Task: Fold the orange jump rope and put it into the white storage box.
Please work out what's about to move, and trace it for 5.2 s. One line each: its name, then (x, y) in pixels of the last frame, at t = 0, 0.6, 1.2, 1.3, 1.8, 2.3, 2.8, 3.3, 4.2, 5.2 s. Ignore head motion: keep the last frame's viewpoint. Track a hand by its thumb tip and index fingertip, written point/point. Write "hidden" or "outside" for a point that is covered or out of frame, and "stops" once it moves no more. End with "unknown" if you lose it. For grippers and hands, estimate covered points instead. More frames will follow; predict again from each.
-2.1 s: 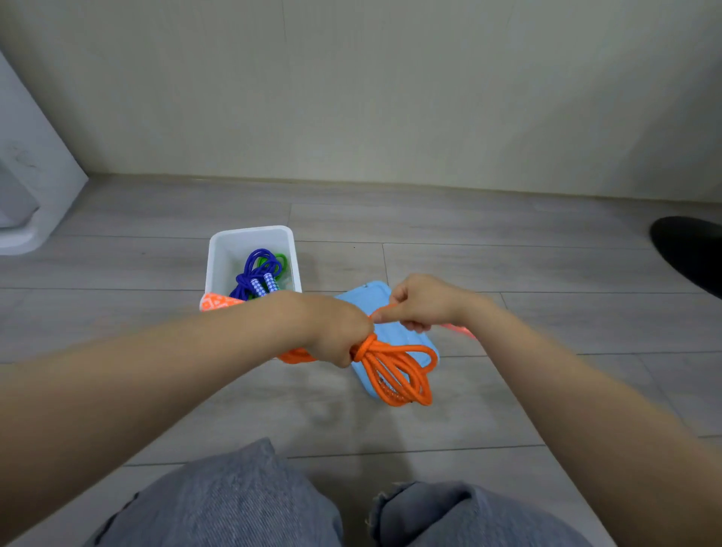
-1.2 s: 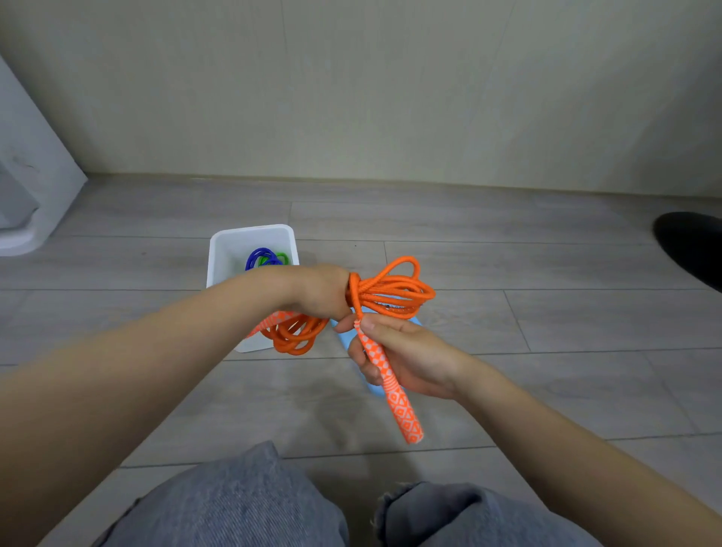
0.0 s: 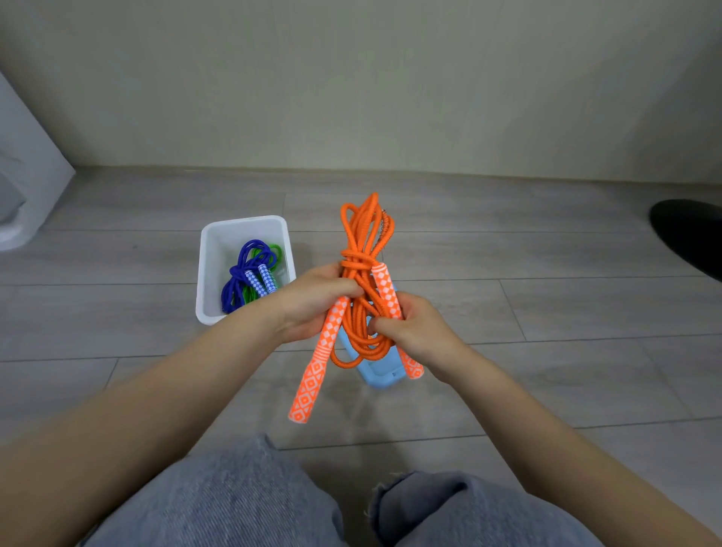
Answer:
orange jump rope: (361, 282) (370, 283) (365, 280) (368, 281) (370, 285) (366, 274) (362, 268) (354, 265) (348, 278) (344, 266)
left hand: (366, 295)/(380, 284) (368, 310)/(383, 279) (370, 300)/(372, 278) (368, 295)/(370, 277) (370, 286)/(377, 287) (371, 274)/(371, 274) (368, 272)/(368, 272) (369, 275)/(364, 250) (348, 258)/(352, 281) (352, 263)/(350, 257)
right hand: (372, 327)/(375, 324) (372, 327)/(364, 319) (366, 327)/(361, 310) (367, 329)/(358, 315) (394, 312)/(398, 301) (354, 319)/(351, 301) (363, 319)/(360, 317) (372, 323)/(369, 316) (363, 320)/(349, 309) (367, 321)/(378, 334)

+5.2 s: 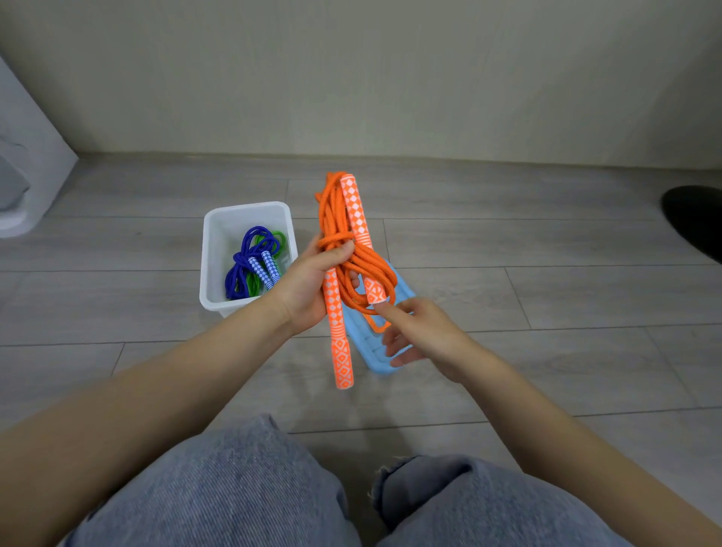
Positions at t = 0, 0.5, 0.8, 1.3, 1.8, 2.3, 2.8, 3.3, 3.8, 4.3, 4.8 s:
orange jump rope: (347, 250) (350, 256) (356, 273) (351, 259) (340, 256) (327, 269) (319, 278) (290, 298) (321, 284) (299, 252) (252, 236)
left hand: (355, 247)/(354, 242) (353, 248)/(359, 256) (357, 261)/(366, 271) (365, 262)/(367, 249) (332, 225)/(358, 228) (328, 229)/(329, 229) (300, 222)/(304, 234) (240, 252)/(255, 263) (282, 227)/(291, 243) (241, 212)/(255, 222) (181, 222)/(203, 221)
right hand: (370, 306)/(382, 320) (372, 315)/(367, 293) (372, 332)/(367, 315) (380, 296)/(366, 306) (368, 323)/(366, 322) (374, 306)/(379, 336) (383, 317)/(401, 334) (383, 324)/(421, 346) (393, 356)/(398, 366) (310, 335)/(299, 320) (293, 273)/(291, 267)

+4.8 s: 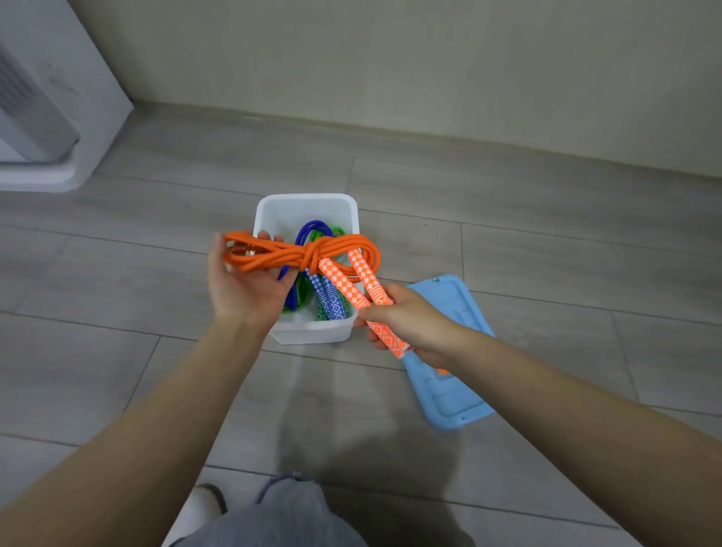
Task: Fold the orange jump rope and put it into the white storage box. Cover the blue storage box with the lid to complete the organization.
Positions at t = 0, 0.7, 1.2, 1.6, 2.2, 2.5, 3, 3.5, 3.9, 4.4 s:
orange jump rope: (316, 256) (298, 239) (306, 250) (309, 256) (304, 264) (304, 264) (304, 264) hidden hidden hidden
blue lid with orange handle: (453, 350) (453, 350) (453, 350) (453, 350) (453, 350) (445, 349) (441, 261) (306, 260) (307, 266) (360, 303)
white storage box: (307, 267) (307, 267) (307, 267) (307, 267) (307, 267) (307, 267) (307, 267) (307, 267) (304, 277) (360, 312)
left hand: (231, 230)/(258, 232) (292, 290)/(292, 267) (309, 299)/(302, 288) (314, 297)/(308, 279) (403, 371)/(416, 344) (404, 395)/(409, 357) (408, 314)/(399, 281) (248, 298)/(244, 270) (242, 299)/(241, 272) (283, 275)/(304, 259)
right hand: (362, 313)/(359, 301) (320, 263)/(320, 249) (318, 298)/(319, 286) (357, 277)/(343, 271) (497, 353)/(507, 337) (499, 362)/(507, 355) (485, 299)/(490, 306) (354, 281)/(353, 289) (344, 293)/(345, 290) (428, 273)/(437, 270)

